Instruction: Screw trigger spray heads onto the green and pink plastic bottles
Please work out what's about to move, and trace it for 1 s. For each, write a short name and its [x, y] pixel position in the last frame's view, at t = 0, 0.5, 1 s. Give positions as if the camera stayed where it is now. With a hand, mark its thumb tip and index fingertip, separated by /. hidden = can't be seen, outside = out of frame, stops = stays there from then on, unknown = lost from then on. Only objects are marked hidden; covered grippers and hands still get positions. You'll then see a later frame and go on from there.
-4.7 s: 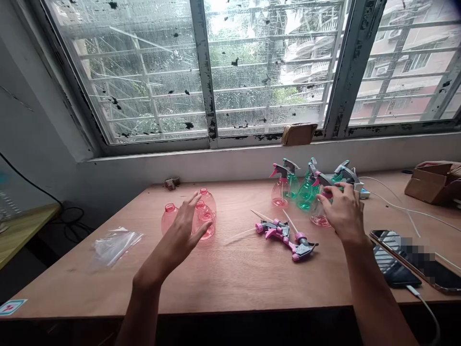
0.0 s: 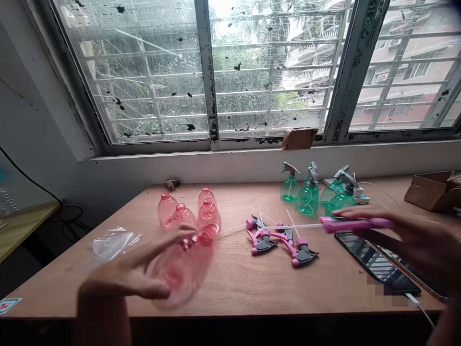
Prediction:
pink plastic bottle: [181, 269] [168, 244] [159, 228]
pink and grey trigger spray head: [349, 225] [281, 232] [281, 232]
right hand: [339, 225]/[325, 216] [293, 213]/[282, 203] [307, 179]/[311, 174]

